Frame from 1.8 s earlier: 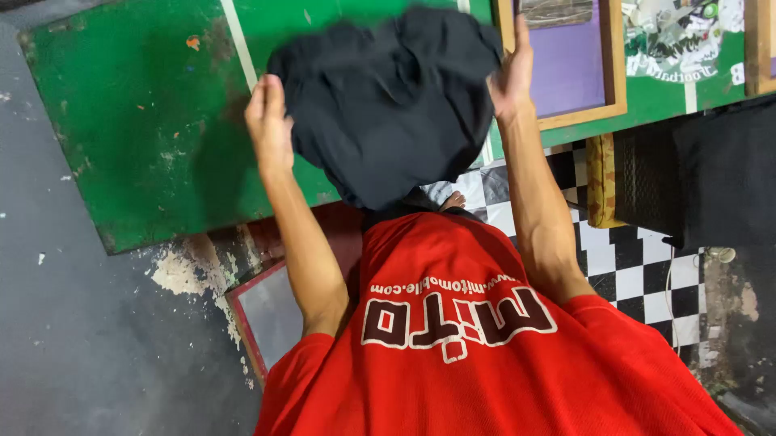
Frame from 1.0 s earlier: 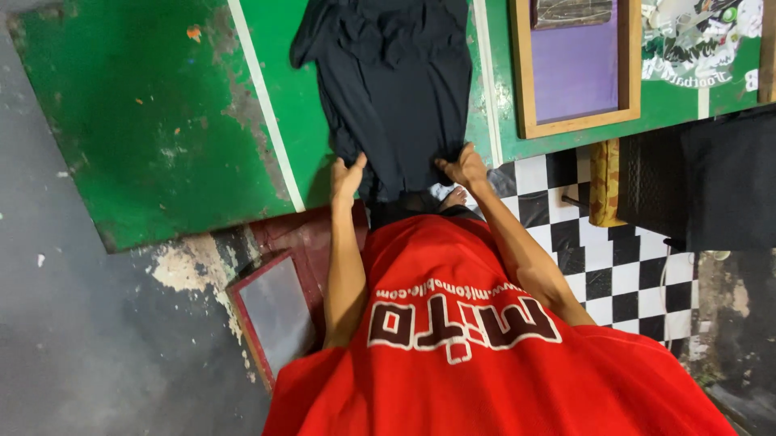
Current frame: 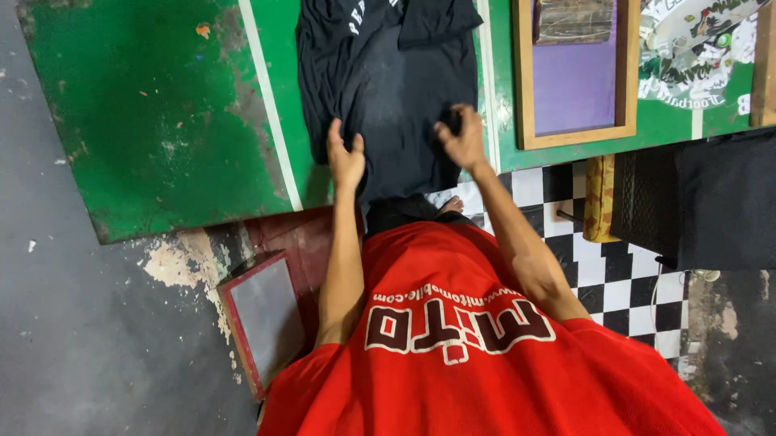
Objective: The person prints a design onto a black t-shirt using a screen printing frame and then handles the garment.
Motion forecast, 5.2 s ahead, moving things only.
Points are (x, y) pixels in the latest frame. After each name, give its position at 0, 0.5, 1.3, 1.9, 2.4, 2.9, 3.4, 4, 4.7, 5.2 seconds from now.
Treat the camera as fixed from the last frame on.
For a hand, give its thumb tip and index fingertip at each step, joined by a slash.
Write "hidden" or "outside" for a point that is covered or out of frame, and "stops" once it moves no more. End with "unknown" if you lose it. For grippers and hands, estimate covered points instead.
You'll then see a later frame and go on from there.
black t-shirt with white arched lettering: (394, 85) (389, 119) (400, 144) (387, 120) (403, 104) (389, 116) (394, 128) (387, 145) (380, 144) (395, 148)
left hand: (359, 134)/(336, 119) (361, 178)/(344, 170) (292, 116)/(262, 107) (330, 122)/(305, 111) (385, 97)/(373, 69) (307, 174)/(280, 180) (320, 190)/(307, 190) (327, 162)/(304, 152) (333, 158)/(297, 149) (316, 173)/(308, 167)
right hand: (439, 125)/(459, 105) (427, 211)/(432, 197) (518, 76)/(521, 74) (376, 77)/(379, 47) (432, 59)/(451, 23) (482, 131)/(512, 118) (505, 150)/(516, 149) (364, 93)/(371, 88) (311, 78)/(317, 79) (323, 72)/(324, 53)

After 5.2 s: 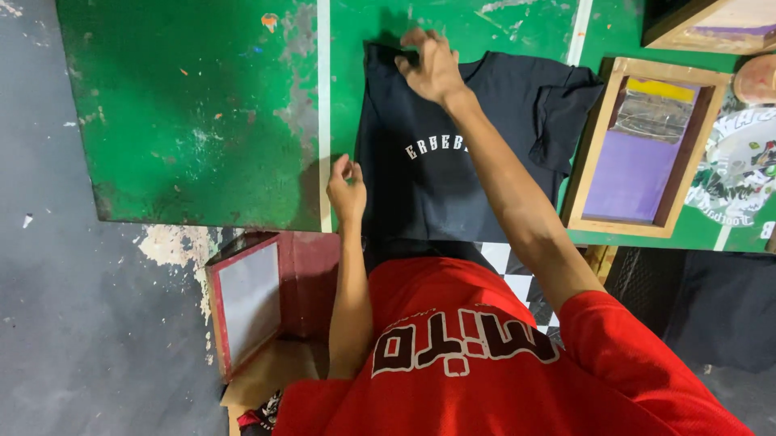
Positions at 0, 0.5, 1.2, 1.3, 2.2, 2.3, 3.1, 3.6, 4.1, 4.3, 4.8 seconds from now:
black t-shirt with white arched lettering: (449, 157) (418, 159) (437, 144) (427, 135) (464, 117) (463, 112) (491, 134) (499, 131) (513, 132) (516, 134) (468, 153)
left hand: (355, 161)/(347, 152) (350, 207)/(345, 209) (349, 208)/(344, 208) (332, 193)/(329, 189) (394, 66)/(379, 38) (395, 54)/(378, 27) (534, 7)/(516, 18) outside outside outside outside
right hand: (398, 58)/(406, 37) (351, 70)/(365, 45) (416, 43)/(423, 32) (383, 35)/(391, 20) (486, 52)/(505, 24) (486, 42)/(506, 13) (526, 223)/(538, 223) (533, 219)/(539, 220) (536, 217)/(542, 219) (540, 220)/(547, 221) (513, 252)/(512, 251)

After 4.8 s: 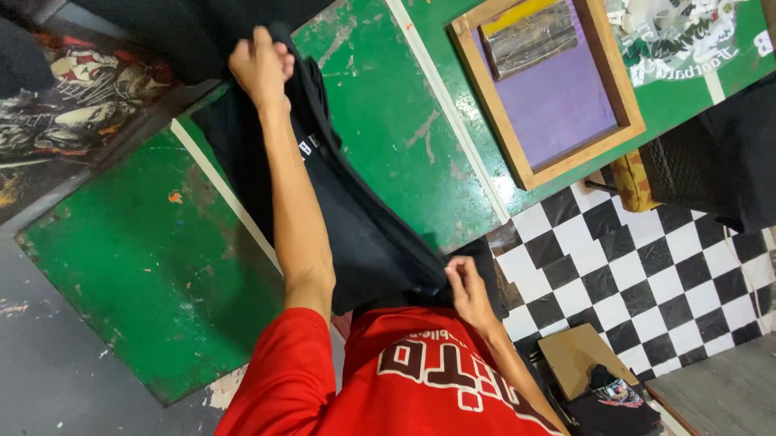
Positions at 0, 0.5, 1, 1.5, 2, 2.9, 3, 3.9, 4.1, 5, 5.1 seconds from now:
black t-shirt with white arched lettering: (346, 212) (337, 207) (326, 203) (338, 165) (333, 172) (316, 165) (320, 170) (364, 204) stops
left hand: (267, 22)/(277, 44) (314, 88)/(284, 63) (252, 52)/(245, 60) (283, 89)/(260, 71) (279, 160)/(254, 144) (289, 160)/(268, 142) (319, 210)/(299, 190) (328, 278)/(330, 279) (331, 284)/(328, 287) (330, 288)/(316, 286) (332, 283)/(319, 283)
right hand: (451, 267)/(451, 265) (439, 246)/(450, 241) (443, 262)/(449, 259) (454, 214)/(468, 201) (338, 150)/(340, 119) (339, 146)/(338, 116) (381, 174)/(390, 146) (463, 204)/(470, 212) (458, 209)/(464, 207) (458, 216)/(473, 203) (458, 216)/(473, 207)

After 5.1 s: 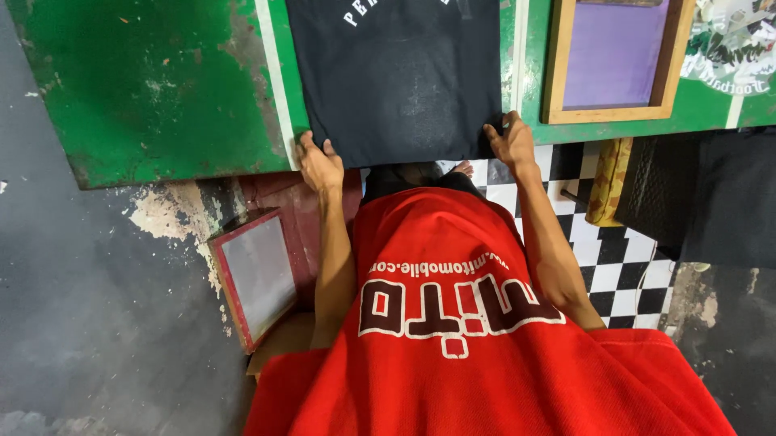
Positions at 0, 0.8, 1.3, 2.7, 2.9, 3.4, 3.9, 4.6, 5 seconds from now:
black t-shirt with white arched lettering: (403, 61) (408, 58) (403, 40) (418, 53) (421, 54) (544, 20) stops
wooden screen printing frame with purple mesh: (616, 39) (616, 39) (616, 39) (616, 39) (616, 39) (616, 39) (616, 39) (601, 67) (593, 58)
left hand: (323, 142)/(309, 136) (368, 76)/(359, 50) (364, 66)/(351, 34) (385, 133)/(375, 105) (387, 132)/(378, 104) (447, 111)/(449, 104) (589, 110)/(587, 103) (557, 90)/(541, 83) (547, 80)/(532, 70)
right hand: (486, 127)/(504, 125) (432, 71)/(453, 36) (431, 64)/(457, 27) (452, 135)/(475, 104) (454, 134)/(477, 104) (533, 114)/(543, 103) (671, 95)/(681, 83) (653, 97)/(681, 61) (642, 90)/(668, 54)

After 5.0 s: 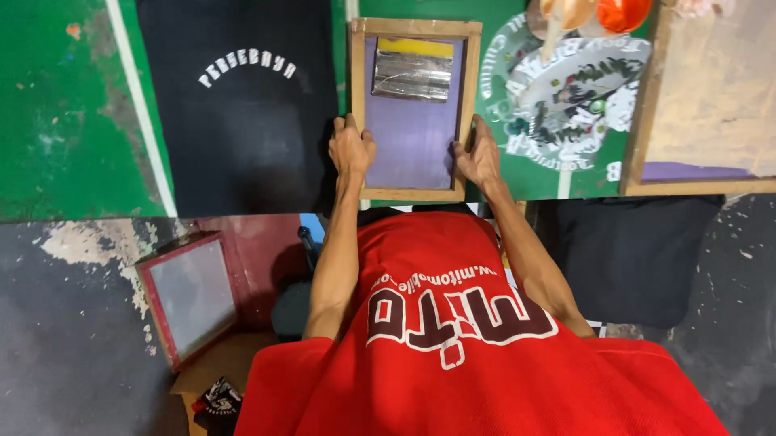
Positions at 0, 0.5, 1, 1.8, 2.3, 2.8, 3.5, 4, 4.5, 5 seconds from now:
wooden screen printing frame with purple mesh: (412, 111) (388, 100) (389, 102) (388, 104) (386, 103) (384, 100) (383, 94) (380, 92) stops
squeegee with yellow blade: (412, 69) (412, 69) (412, 69) (412, 69) (412, 69) (412, 69) (382, 45) (381, 46) (372, 139) (373, 45)
left hand: (366, 130)/(353, 119) (346, 122)/(334, 114) (347, 123)/(334, 113) (347, 126)/(333, 116) (346, 127)/(331, 115) (346, 125)/(330, 114) (373, 89)/(399, 40) (383, 75)/(398, 38) (376, 175)/(391, 131) (372, 76)/(391, 37)
right hand: (456, 144)/(476, 113) (439, 135)/(458, 102) (438, 134)/(460, 102) (435, 141)/(457, 105) (436, 146)/(457, 102) (435, 142)/(454, 101) (435, 113)/(441, 88) stops

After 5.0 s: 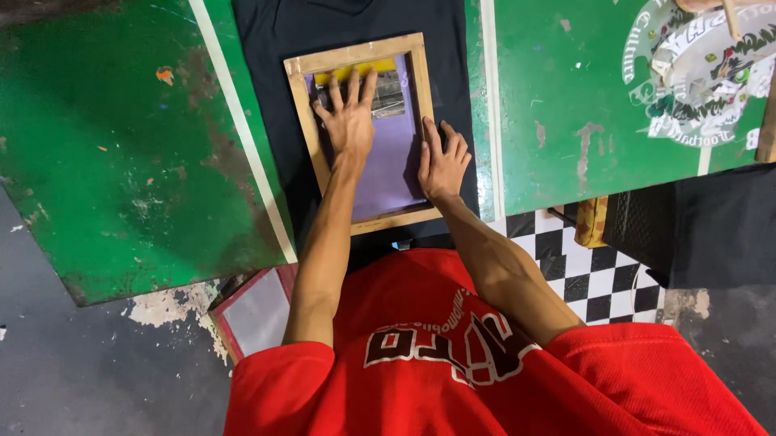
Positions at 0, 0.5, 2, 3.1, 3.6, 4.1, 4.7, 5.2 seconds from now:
squeegee with yellow blade: (360, 92) (373, 168) (374, 169) (375, 193) (362, 81) (378, 197) (368, 93) (364, 98)
left hand: (357, 111)/(371, 69) (374, 182)/(384, 146) (372, 180)/(382, 146) (380, 216)/(383, 175) (361, 105)/(371, 59) (380, 218)/(384, 179) (354, 133)/(365, 83) (373, 228)/(374, 209)
right hand: (426, 145)/(427, 119) (426, 139)/(428, 114) (421, 139)/(423, 113) (422, 139)/(424, 114) (426, 138)/(427, 112) (424, 142)/(427, 116) (430, 141)/(433, 116) (415, 225)/(419, 182)

